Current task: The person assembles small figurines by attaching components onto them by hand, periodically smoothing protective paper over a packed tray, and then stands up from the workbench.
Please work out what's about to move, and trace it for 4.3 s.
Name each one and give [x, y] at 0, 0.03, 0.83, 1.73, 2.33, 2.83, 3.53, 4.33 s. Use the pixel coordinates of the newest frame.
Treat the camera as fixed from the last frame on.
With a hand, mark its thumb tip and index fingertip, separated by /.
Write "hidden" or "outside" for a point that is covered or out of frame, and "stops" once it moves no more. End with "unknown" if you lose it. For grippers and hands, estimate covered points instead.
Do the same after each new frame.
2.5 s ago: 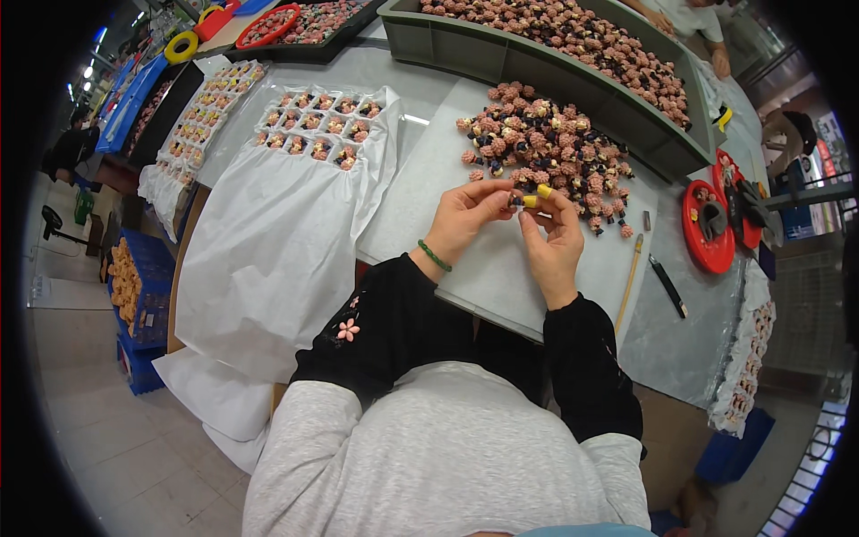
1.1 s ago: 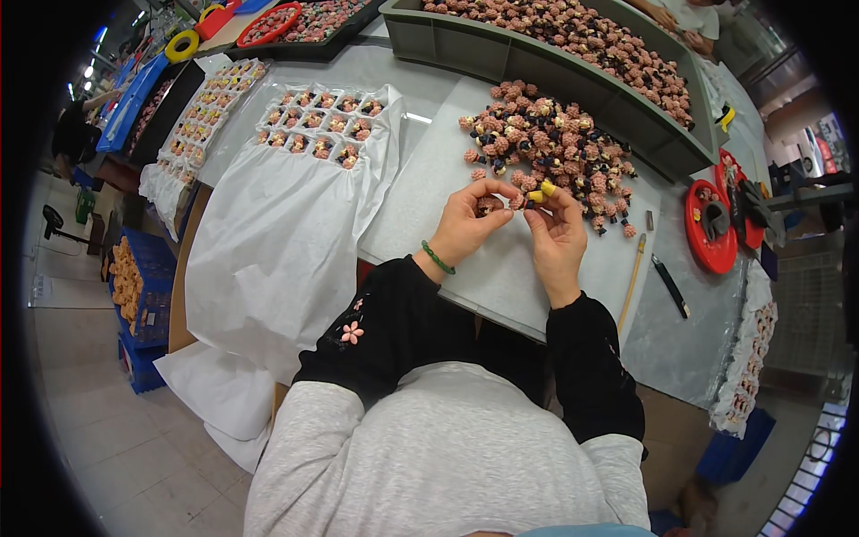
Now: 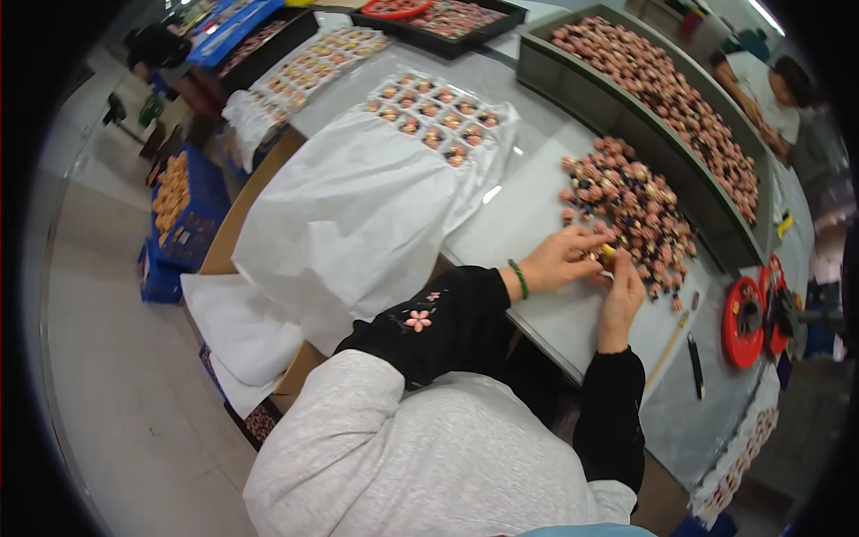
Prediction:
pink-haired figurine: [599, 255] [596, 253] hidden [370, 118] stops
left hand: [595, 267]/[609, 236] [594, 267]/[608, 237] [365, 120]/[363, 103] [549, 178]/[541, 165] [592, 246]/[600, 234] [589, 240]/[599, 232] [591, 221]/[587, 209] [602, 236]/[598, 241]
right hand: [620, 255]/[607, 251] [623, 254]/[607, 249] [624, 255]/[604, 250] [617, 255]/[598, 248] [599, 257]/[610, 241] [594, 259]/[614, 242] [600, 252]/[608, 242] [597, 258]/[607, 240]

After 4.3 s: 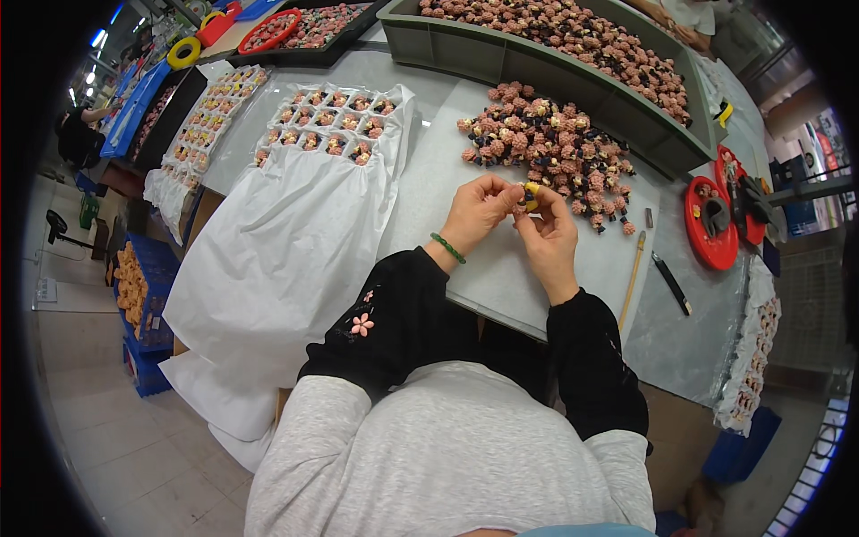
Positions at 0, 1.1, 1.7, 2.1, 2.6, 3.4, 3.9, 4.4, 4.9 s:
pink-haired figurine: [521, 199] [487, 199] hidden hidden hidden hidden hidden hidden hidden
pink-haired figurine: hidden [526, 196] [515, 189] [525, 208] [265, 120] hidden hidden [280, 161] [280, 161]
pile of pink-haired figurines: [552, 146] [552, 146] [552, 146] [552, 146] [552, 146] [552, 146] [552, 146] [573, 159] [555, 144]
left hand: [518, 187]/[518, 194] [519, 201]/[516, 185] [509, 193]/[517, 176] [528, 221]/[539, 191] [284, 120]/[276, 98] [314, 123]/[289, 116] [326, 124]/[298, 111] [582, 151]/[583, 105] [562, 186]/[573, 166]
right hand: [521, 211]/[526, 190] [529, 208]/[544, 182] [533, 203]/[535, 196] [548, 201]/[538, 200] [552, 197]/[534, 195] [552, 199]/[534, 199] [542, 197]/[524, 200] [585, 201]/[609, 189] [570, 186]/[590, 171]

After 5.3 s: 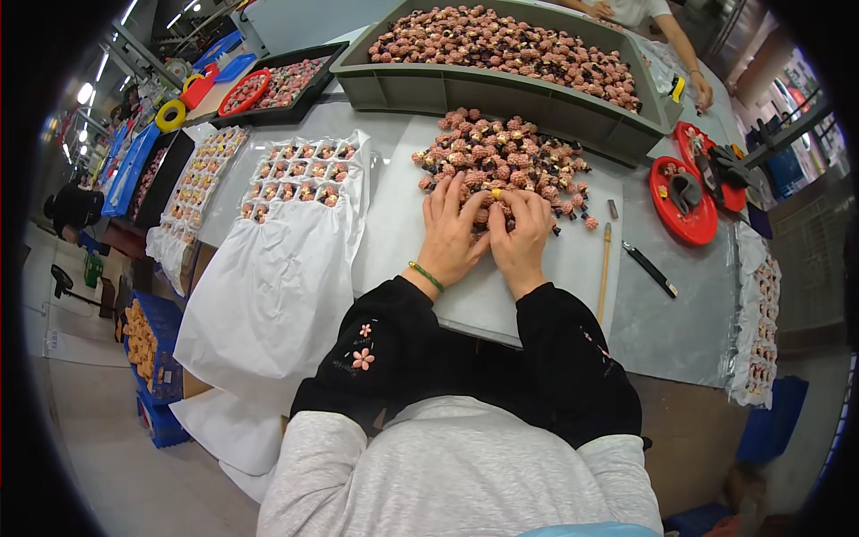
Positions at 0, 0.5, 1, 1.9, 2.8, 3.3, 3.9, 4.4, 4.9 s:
pile of pink-haired figurines: [503, 164] [502, 167] [503, 165] [489, 193] [494, 213] [497, 169] stops
left hand: [488, 232]/[485, 193] [477, 224]/[470, 192] [470, 216]/[466, 189] [444, 193]/[437, 176] [479, 231]/[482, 213] [471, 219]/[466, 201] [470, 219]/[467, 200] [470, 208]/[464, 182] [463, 205]/[466, 196]
right hand: [497, 208]/[500, 195] [509, 204]/[514, 193] [510, 204]/[515, 193] [520, 194]/[522, 178] [520, 193]/[520, 176] [513, 204]/[517, 189] [480, 214]/[483, 203] [490, 202]/[484, 184] [474, 219]/[479, 196]

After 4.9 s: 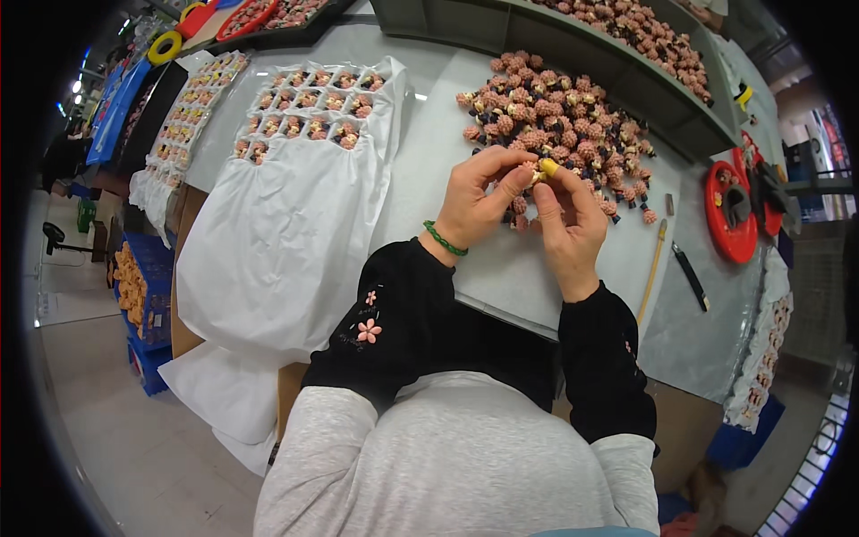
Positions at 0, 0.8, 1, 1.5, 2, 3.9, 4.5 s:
pink-haired figurine: [530, 173] [474, 157] hidden hidden hidden hidden hidden
pink-haired figurine: hidden hidden [517, 185] [521, 206] [522, 178] [273, 95] hidden
left hand: [526, 172]/[529, 160] [465, 135]/[482, 120] [509, 183]/[511, 177] [514, 205]/[512, 205] [508, 176]/[518, 167] [299, 102]/[289, 82] [308, 152]/[279, 134]
right hand: [536, 192]/[547, 165] [557, 182]/[571, 161] [553, 181]/[568, 160] [561, 179]/[573, 162] [532, 193]/[537, 176] [580, 183]/[558, 175] [575, 183]/[553, 174]

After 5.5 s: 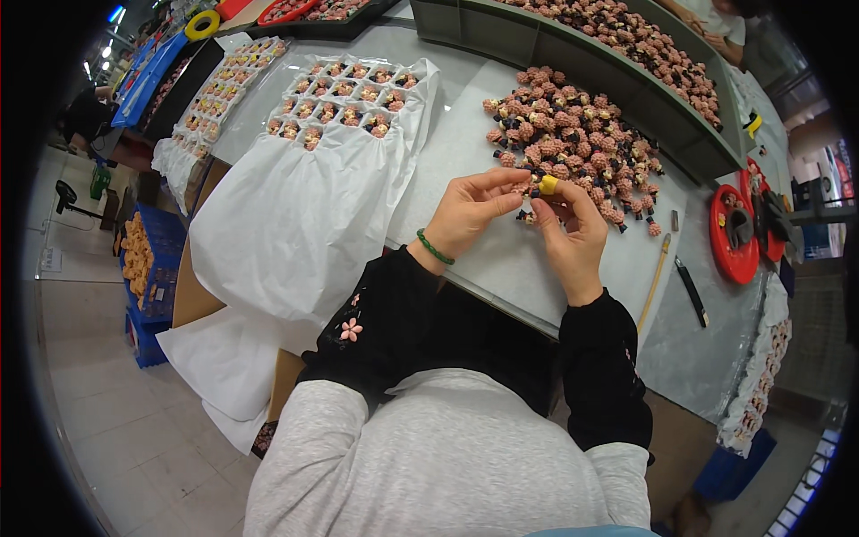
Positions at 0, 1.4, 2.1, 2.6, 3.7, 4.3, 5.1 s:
pink-haired figurine: [529, 187] hidden [501, 198] [508, 186] hidden hidden hidden
pink-haired figurine: hidden [539, 209] [524, 195] [527, 194] [342, 112] [338, 128] [335, 144]
left hand: [518, 200]/[527, 174] [516, 187]/[525, 187] [520, 209]/[528, 181] [512, 193]/[522, 166] [362, 112]/[361, 103] [375, 147]/[332, 121] [528, 200]/[535, 193]
right hand: [537, 202]/[546, 184] [528, 213]/[546, 192] [537, 213]/[554, 180] [540, 207]/[549, 187] [562, 194]/[548, 186] [602, 187]/[589, 178] [554, 212]/[567, 184]

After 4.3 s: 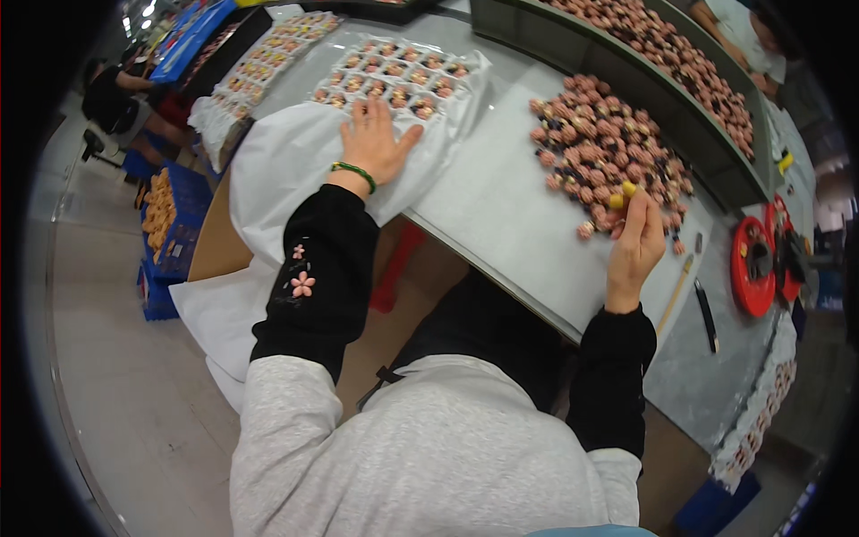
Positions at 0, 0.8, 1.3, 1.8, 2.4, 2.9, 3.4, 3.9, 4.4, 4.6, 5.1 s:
pink-haired figurine: [390, 105] [381, 121] stops
pink-haired figurine: hidden [586, 204] [567, 197] [556, 204] hidden hidden [536, 189] [538, 190] [539, 192] [546, 193] [512, 183]
pink-haired figurine: hidden hidden hidden hidden [594, 205] [597, 206] [563, 191] stops
left hand: [419, 130]/[378, 100] [562, 200]/[569, 195] [560, 198]/[573, 179] [550, 185]/[567, 181] [560, 197]/[570, 194] [560, 197]/[569, 195] [558, 188]/[565, 181] [557, 201]/[565, 180] [557, 207]/[564, 180] [560, 207]/[568, 177] [565, 208]/[572, 180]
right hand: [634, 197]/[623, 187] [586, 216]/[601, 190] [571, 211]/[587, 187] [611, 195]/[625, 178] [588, 196]/[595, 179] [588, 197]/[602, 180] [572, 208]/[593, 174] [576, 208]/[601, 173] [572, 210]/[583, 187] [581, 209]/[587, 193] [576, 203]/[580, 196]

